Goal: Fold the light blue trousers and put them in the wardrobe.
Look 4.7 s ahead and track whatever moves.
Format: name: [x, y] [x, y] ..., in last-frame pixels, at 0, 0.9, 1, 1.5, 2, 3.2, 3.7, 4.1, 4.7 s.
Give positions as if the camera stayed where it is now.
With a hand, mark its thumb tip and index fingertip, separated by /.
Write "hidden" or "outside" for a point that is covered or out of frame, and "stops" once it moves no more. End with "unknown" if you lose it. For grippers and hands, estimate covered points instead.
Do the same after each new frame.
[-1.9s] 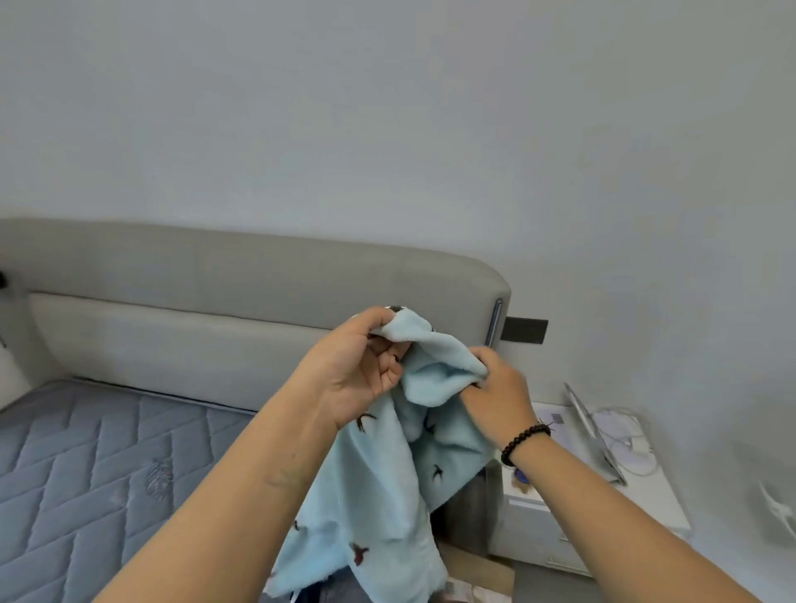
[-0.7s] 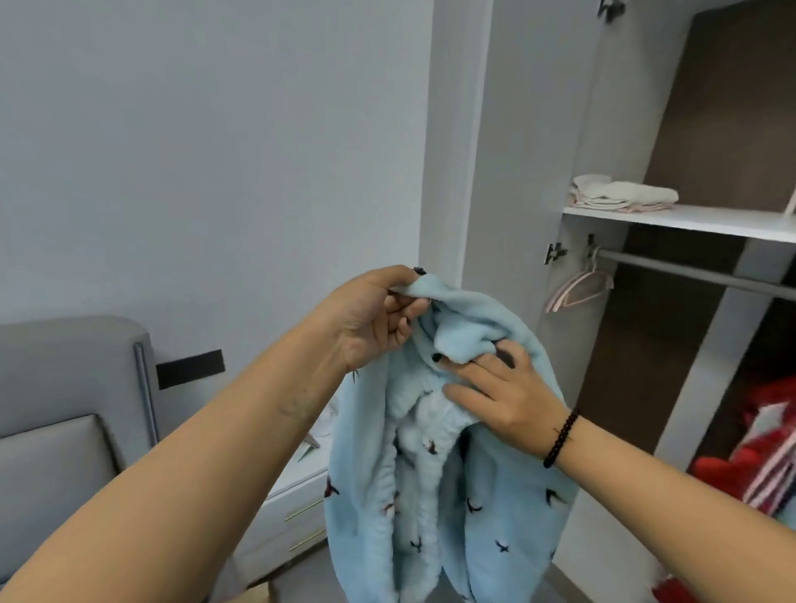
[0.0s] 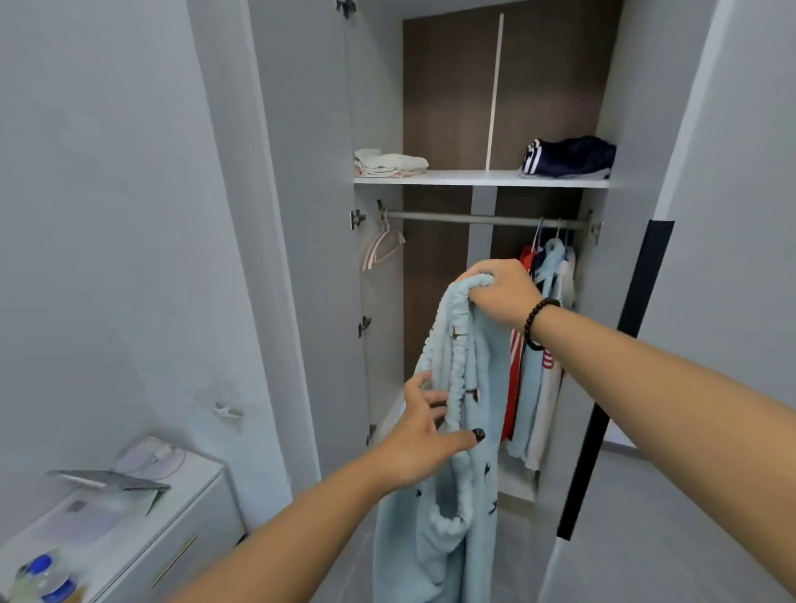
light blue patterned fleece trousers: [454, 479] [484, 415] [476, 399] [416, 363] [434, 376] [458, 359] [450, 387] [443, 389] [420, 366]
left hand: [481, 432]/[437, 367] [387, 312]/[381, 302] [391, 316]/[386, 301] [341, 280]/[324, 274] [349, 288]/[352, 276] [391, 264]/[383, 252] [407, 318]/[403, 326] [440, 325]/[441, 327] [421, 324]/[421, 303]
right hand: [476, 293]/[454, 290] [575, 313]/[575, 308] [560, 307]/[574, 294] [521, 281]/[536, 277] [558, 297]/[572, 291] [556, 310]/[549, 281] [540, 323]/[544, 336] [463, 327]/[468, 332] [457, 302]/[438, 290]

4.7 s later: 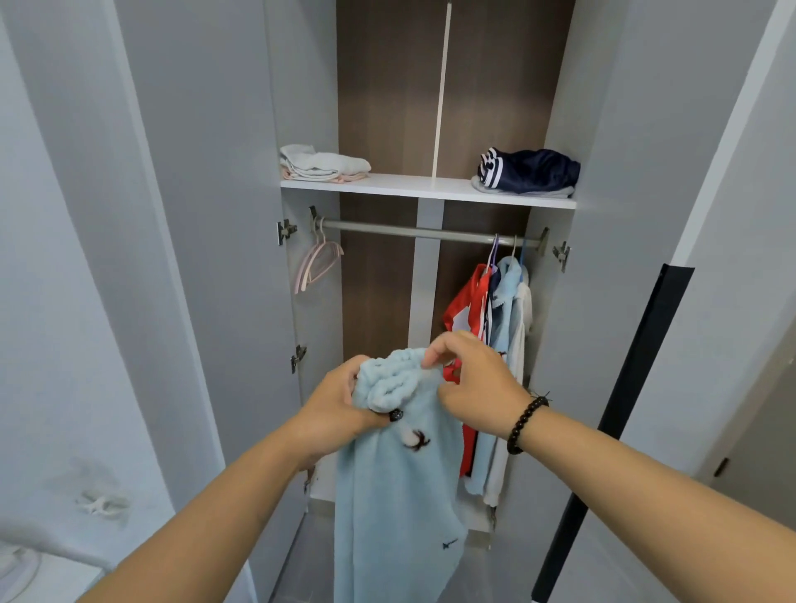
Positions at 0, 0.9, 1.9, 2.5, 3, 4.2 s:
light blue patterned fleece trousers: [398, 491] outside outside outside outside outside
left hand: [396, 421]/[391, 379] [155, 499]/[171, 439] outside unknown
right hand: [446, 382]/[419, 367] [264, 503]/[283, 478] outside outside outside outside

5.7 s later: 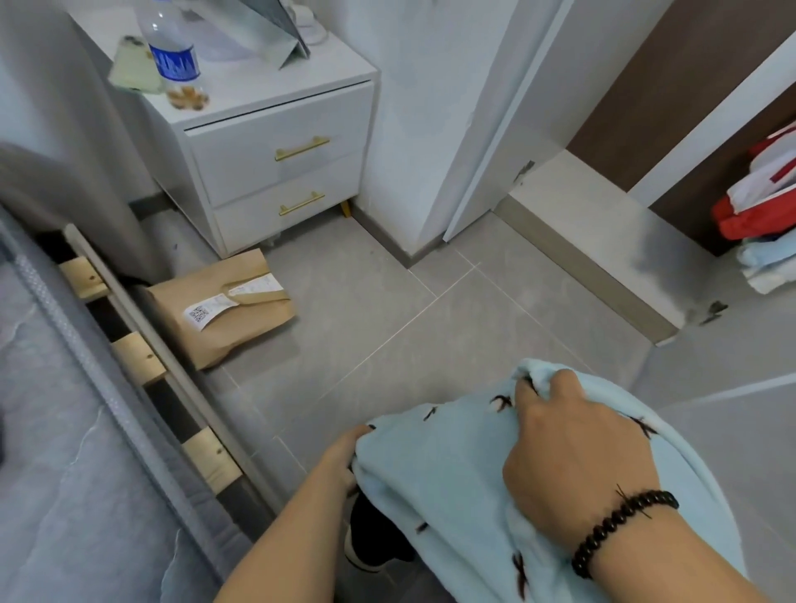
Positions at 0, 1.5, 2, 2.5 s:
light blue patterned fleece trousers: [479, 491] outside outside outside
left hand: [384, 433]/[390, 450] outside unknown
right hand: [536, 416]/[520, 371] outside unknown

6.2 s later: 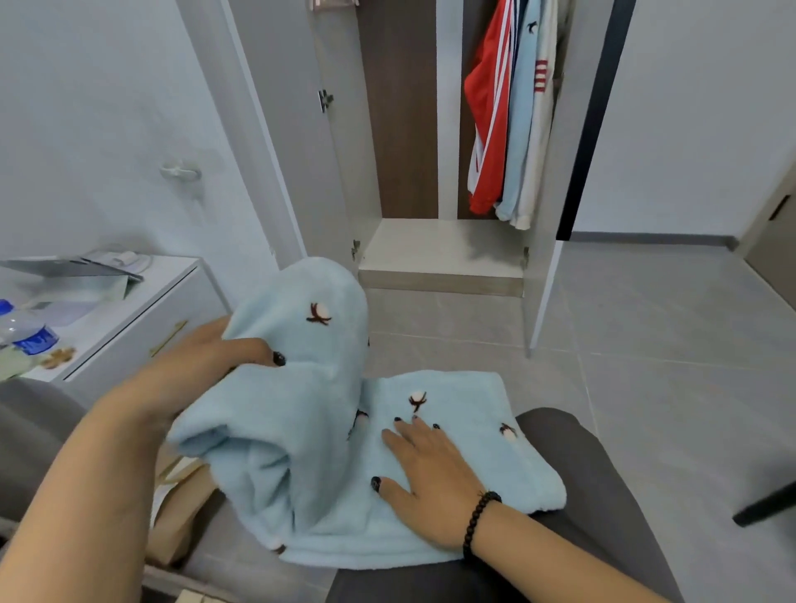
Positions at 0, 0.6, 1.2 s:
light blue patterned fleece trousers: [342, 441] [437, 462] [446, 436]
left hand: [297, 373]/[298, 344] [434, 407]/[460, 376] [420, 436]/[364, 391]
right hand: [374, 466]/[384, 423] [459, 398]/[459, 401] [485, 383]/[490, 329]

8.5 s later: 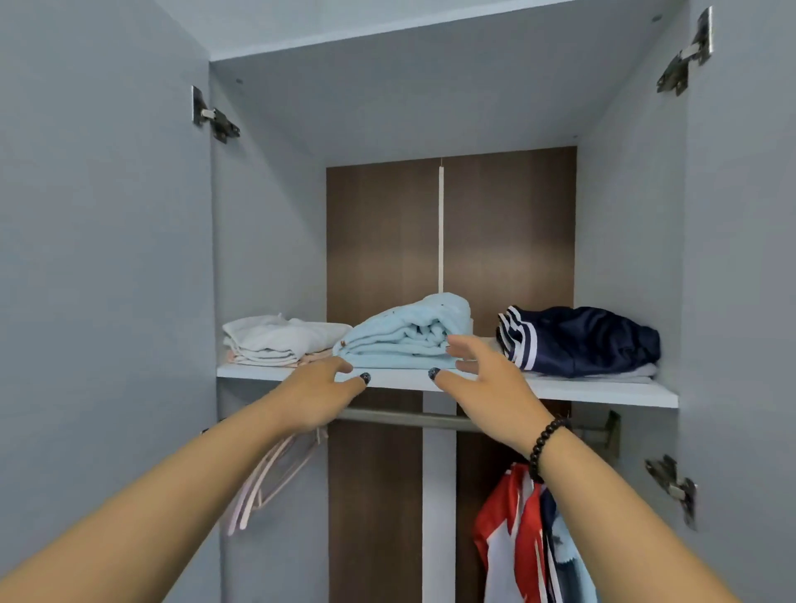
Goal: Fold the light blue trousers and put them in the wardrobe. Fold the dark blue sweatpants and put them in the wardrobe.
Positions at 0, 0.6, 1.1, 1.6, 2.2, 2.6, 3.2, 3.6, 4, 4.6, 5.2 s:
left hand: [365, 375]/[356, 368] outside unknown
right hand: [431, 368]/[441, 331] outside unknown

